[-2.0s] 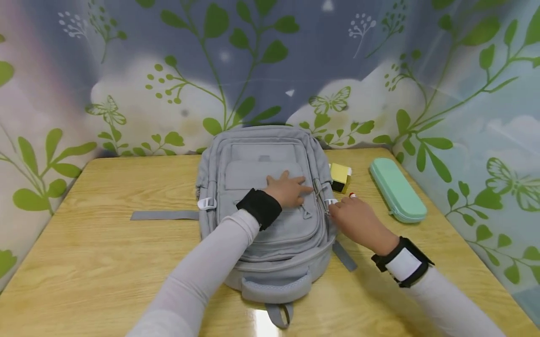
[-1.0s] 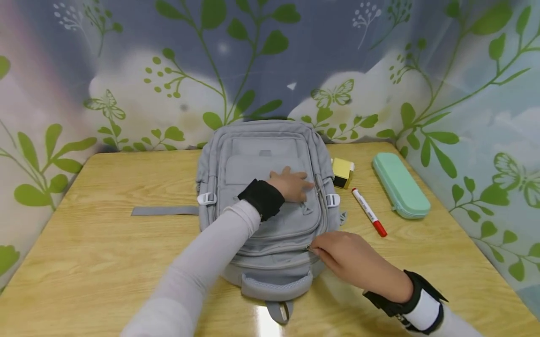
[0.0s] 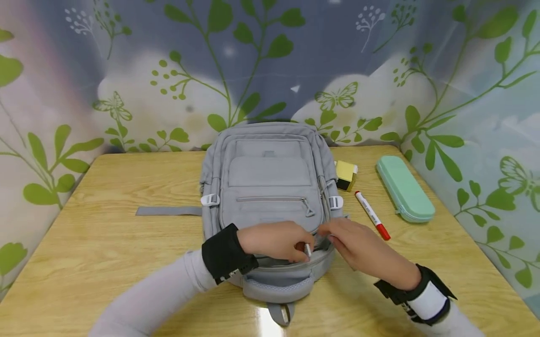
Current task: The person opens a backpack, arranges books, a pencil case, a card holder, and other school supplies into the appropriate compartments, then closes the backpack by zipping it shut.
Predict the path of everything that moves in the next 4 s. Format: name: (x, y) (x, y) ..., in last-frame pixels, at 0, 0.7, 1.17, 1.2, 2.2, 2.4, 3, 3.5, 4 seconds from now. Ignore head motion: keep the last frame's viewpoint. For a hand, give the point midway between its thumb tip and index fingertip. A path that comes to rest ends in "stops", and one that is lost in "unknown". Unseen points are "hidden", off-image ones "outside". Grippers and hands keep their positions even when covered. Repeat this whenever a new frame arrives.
left hand: (306, 257) (280, 247) (219, 240) (215, 237) (217, 212) (243, 220) (246, 210) (246, 213) (246, 214)
right hand: (317, 236) (308, 227) (314, 224) (315, 224) (316, 220) (316, 203) (334, 165) (330, 169) (339, 174)

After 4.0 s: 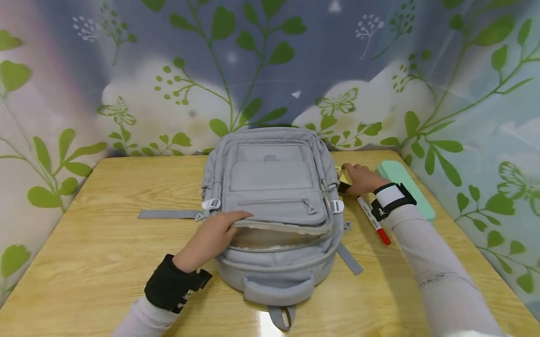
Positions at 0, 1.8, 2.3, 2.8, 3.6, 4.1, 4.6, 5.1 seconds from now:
mint green pencil case: (407, 188) (407, 188) (407, 188) (405, 194) (326, 247) (309, 206) hidden hidden
left hand: (248, 218) (246, 179) (251, 180) (251, 185) (249, 184) (252, 186) (241, 204) (225, 211)

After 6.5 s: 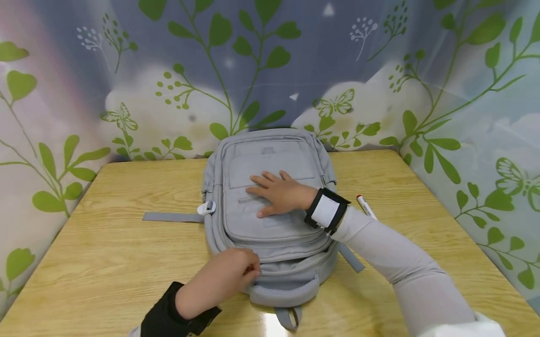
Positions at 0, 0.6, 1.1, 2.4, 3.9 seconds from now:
left hand: (258, 270) (248, 275) (252, 260) (259, 246) (293, 192)

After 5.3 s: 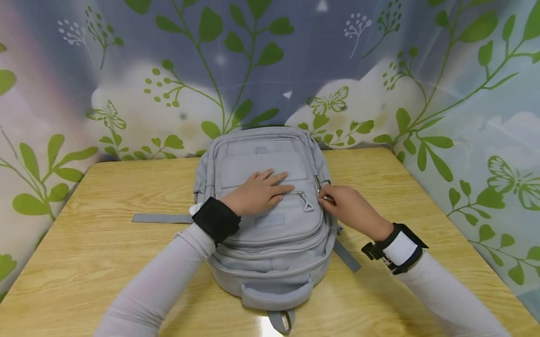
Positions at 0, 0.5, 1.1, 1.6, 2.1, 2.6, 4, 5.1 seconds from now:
white marker with red cap: (367, 217) (367, 217) (367, 217) (367, 217) (367, 217) (367, 217) (367, 217) (329, 212)
left hand: (288, 191) (290, 192) (288, 210) (284, 251) (270, 244) (208, 225) (250, 207) (247, 200)
right hand: (317, 201) (308, 249) (286, 237) (284, 232) (289, 229) (291, 227) (355, 199) (334, 212)

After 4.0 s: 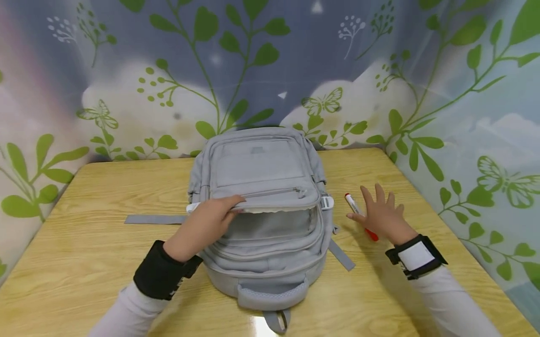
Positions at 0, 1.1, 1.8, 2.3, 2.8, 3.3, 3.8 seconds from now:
white marker with red cap: (358, 213) (324, 212) hidden hidden hidden hidden hidden
left hand: (246, 207) (242, 200) (242, 196) (217, 208) (211, 207) (207, 225) unknown
right hand: (349, 199) (329, 212) (272, 199) (286, 222) (278, 192) (264, 197) unknown

